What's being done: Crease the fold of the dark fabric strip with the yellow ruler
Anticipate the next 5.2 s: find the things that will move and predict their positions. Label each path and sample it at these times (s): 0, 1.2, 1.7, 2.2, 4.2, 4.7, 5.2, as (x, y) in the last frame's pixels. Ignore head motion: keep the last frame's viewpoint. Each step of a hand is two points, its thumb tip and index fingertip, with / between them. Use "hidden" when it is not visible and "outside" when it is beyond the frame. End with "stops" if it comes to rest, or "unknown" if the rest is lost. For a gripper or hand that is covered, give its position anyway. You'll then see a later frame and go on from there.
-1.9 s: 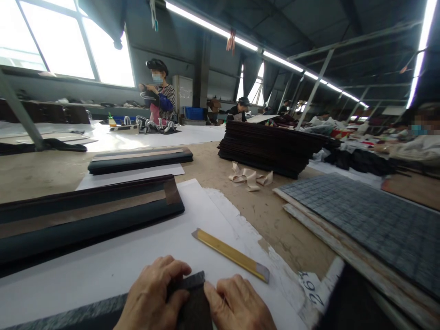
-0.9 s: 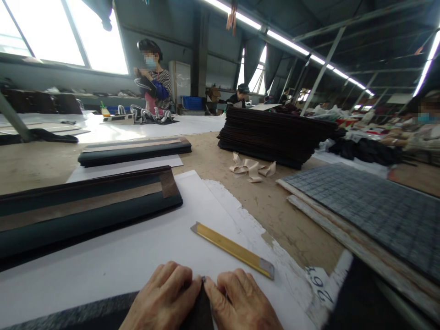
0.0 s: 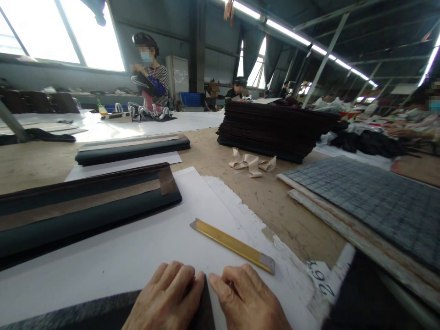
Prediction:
yellow ruler: (232, 246) (232, 246) (232, 246) (232, 246) (228, 238) (224, 233) (226, 231)
dark striped fabric panel: (113, 317) outside outside outside hidden hidden hidden
left hand: (192, 294)/(204, 278) (158, 306)/(178, 290) (159, 306)/(174, 302) (160, 304)/(180, 290) unknown
right hand: (227, 288)/(211, 278) (208, 315)/(202, 306) (188, 306)/(173, 282) (215, 297)/(198, 272) (246, 235)/(246, 239) (240, 242)/(240, 236) (258, 249)/(226, 229)

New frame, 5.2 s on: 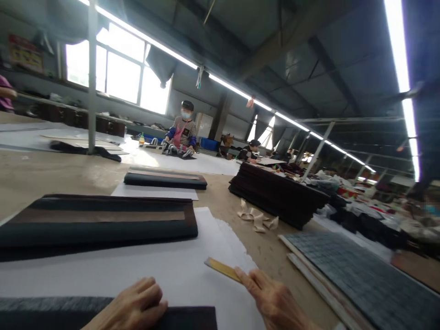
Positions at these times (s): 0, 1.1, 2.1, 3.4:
yellow ruler: (232, 273) (196, 300) (176, 298) (143, 295)
right hand: (258, 296)/(234, 270) (214, 301)/(194, 298) (197, 294)/(179, 296) (166, 289)/(145, 291)

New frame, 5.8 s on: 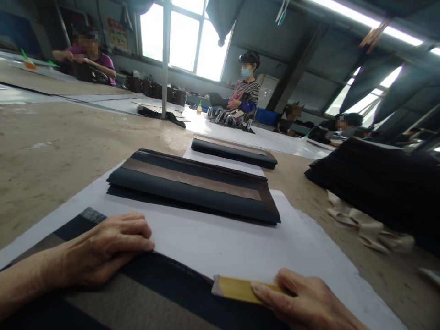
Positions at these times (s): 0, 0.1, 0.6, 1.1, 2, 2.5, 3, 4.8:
yellow ruler: hidden (242, 288) (226, 279) (212, 270) (196, 261) (190, 257) (185, 254) (161, 239)
dark striped fabric panel: (124, 298) (125, 296) (119, 293) (114, 292) (104, 293) (102, 289) (93, 285) (73, 271)
left hand: (138, 242)/(155, 251) (138, 242)/(155, 251) (137, 243)/(153, 253) (137, 242)/(155, 253) (137, 243)/(153, 254) (140, 245)/(153, 252) (126, 230)/(135, 241) (105, 221)/(117, 230)

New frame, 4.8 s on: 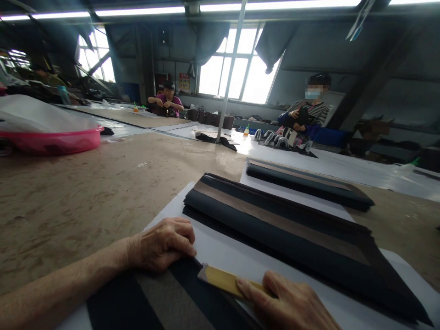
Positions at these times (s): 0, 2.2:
yellow ruler: (231, 283) (203, 252)
dark striped fabric panel: (165, 296) (154, 266)
left hand: (187, 248)/(195, 260) (165, 229)/(173, 237)
right hand: (259, 300)/(235, 276) (220, 264)/(206, 252)

